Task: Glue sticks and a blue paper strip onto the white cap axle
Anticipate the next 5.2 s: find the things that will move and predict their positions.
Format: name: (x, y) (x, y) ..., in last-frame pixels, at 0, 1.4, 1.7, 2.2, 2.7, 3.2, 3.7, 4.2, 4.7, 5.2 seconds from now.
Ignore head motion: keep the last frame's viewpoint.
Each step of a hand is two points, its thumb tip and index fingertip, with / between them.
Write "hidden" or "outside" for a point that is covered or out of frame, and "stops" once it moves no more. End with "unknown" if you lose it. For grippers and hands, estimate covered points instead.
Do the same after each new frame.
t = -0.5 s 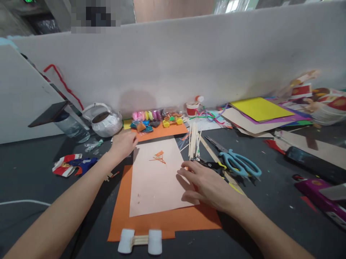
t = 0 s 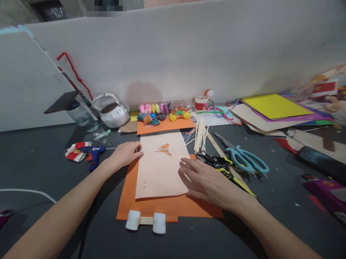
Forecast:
white cap and stick axle: (146, 221) (163, 176) stops
left hand: (144, 152)/(139, 151) (147, 168)/(146, 160) (150, 184)/(150, 173) (150, 181)/(151, 171) (152, 179)/(151, 172) (153, 180)/(151, 173) (115, 160)/(114, 158) (118, 161)/(119, 162) (117, 158)/(118, 160) (122, 160)/(124, 162)
right hand: (186, 192)/(181, 176) (174, 180)/(170, 172) (173, 180)/(170, 171) (172, 180)/(171, 170) (171, 179)/(171, 171) (172, 180)/(172, 172) (179, 171)/(177, 169) stops

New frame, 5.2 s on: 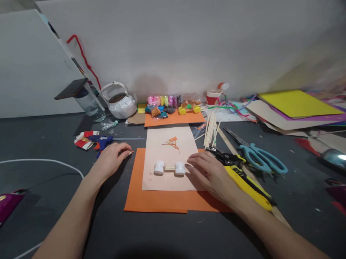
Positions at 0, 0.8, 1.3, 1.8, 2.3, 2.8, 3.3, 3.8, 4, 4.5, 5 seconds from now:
left hand: (130, 151)/(131, 153) (128, 146)/(128, 147) (122, 140)/(122, 143) (126, 142)/(126, 143) (156, 173)/(152, 169) (160, 212)/(160, 209) (160, 206)/(159, 207) (185, 205)/(182, 210) (186, 204)/(182, 207) (186, 205)/(185, 210) (191, 212)/(187, 213)
right hand: (190, 165)/(187, 166) (196, 165)/(191, 165) (194, 167)/(190, 169) (198, 167)/(193, 167) (228, 160)/(224, 159) (195, 210)/(195, 206) (207, 205)/(204, 205) (207, 205)/(205, 206) (208, 203)/(207, 205) (210, 204)/(208, 206) (210, 210)/(210, 210)

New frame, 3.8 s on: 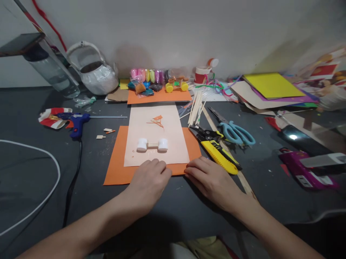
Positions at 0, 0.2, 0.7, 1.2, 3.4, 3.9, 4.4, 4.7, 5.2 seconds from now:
left hand: (167, 175)/(164, 180) (168, 174)/(164, 177) (168, 175)/(167, 179) (172, 180)/(168, 181) unknown

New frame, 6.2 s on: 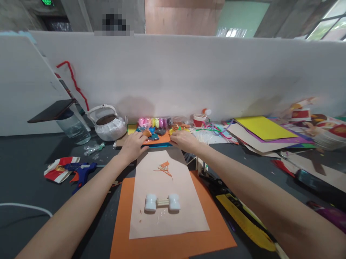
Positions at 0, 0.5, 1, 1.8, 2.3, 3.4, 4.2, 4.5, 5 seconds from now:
left hand: (148, 146)/(146, 141) (156, 150)/(155, 144) (158, 151)/(157, 145) (155, 145)/(154, 140) (155, 146)/(154, 140) (159, 148)/(157, 143) (161, 143)/(159, 138) stops

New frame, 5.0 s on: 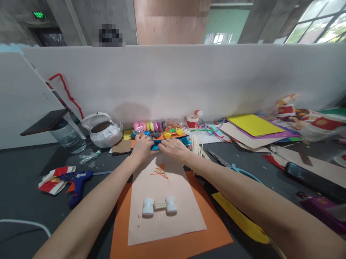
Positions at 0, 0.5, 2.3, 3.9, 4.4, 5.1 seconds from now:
blue paper sheet: hidden hidden (161, 147) hidden hidden (176, 245)
left hand: (157, 147)/(154, 143) (157, 148)/(154, 143) (155, 159)/(153, 152) unknown

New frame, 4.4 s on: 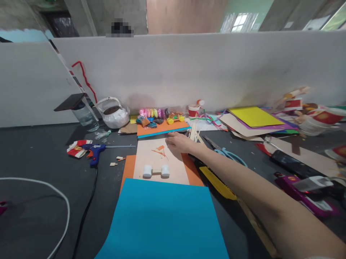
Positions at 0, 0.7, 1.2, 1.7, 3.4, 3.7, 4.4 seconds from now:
right hand: (168, 147)/(168, 142) (168, 138)/(168, 134) (167, 140)/(168, 136) (167, 137)/(167, 132) (184, 123)/(187, 123) (184, 123)/(188, 122) (180, 121)/(182, 120)

